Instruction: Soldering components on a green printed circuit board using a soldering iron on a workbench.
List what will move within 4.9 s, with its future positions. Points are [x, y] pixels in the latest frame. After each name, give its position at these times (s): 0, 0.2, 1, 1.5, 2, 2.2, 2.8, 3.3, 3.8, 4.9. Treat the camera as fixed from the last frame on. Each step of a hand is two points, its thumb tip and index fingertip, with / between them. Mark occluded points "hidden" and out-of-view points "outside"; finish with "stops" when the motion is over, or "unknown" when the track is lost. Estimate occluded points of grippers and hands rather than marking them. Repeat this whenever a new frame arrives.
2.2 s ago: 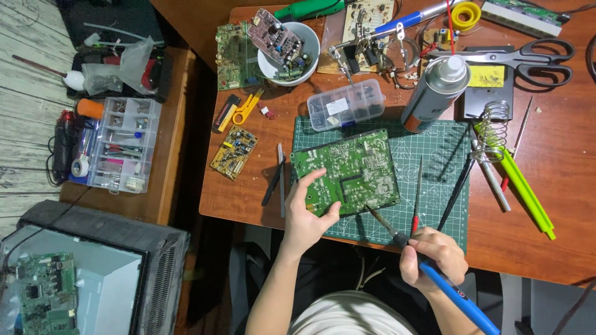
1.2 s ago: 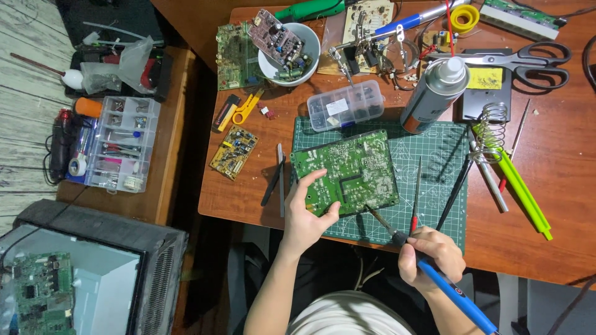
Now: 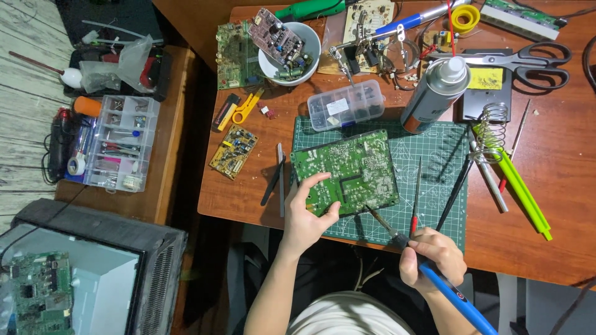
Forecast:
left hand: [335, 203]/[329, 176] [336, 203]/[330, 176] [335, 203]/[329, 176] [335, 203]/[329, 176] [336, 204]/[330, 176] [336, 203]/[330, 176] [335, 204]/[329, 177] [335, 204]/[329, 177] [336, 206]/[315, 171] [336, 206]/[317, 171]

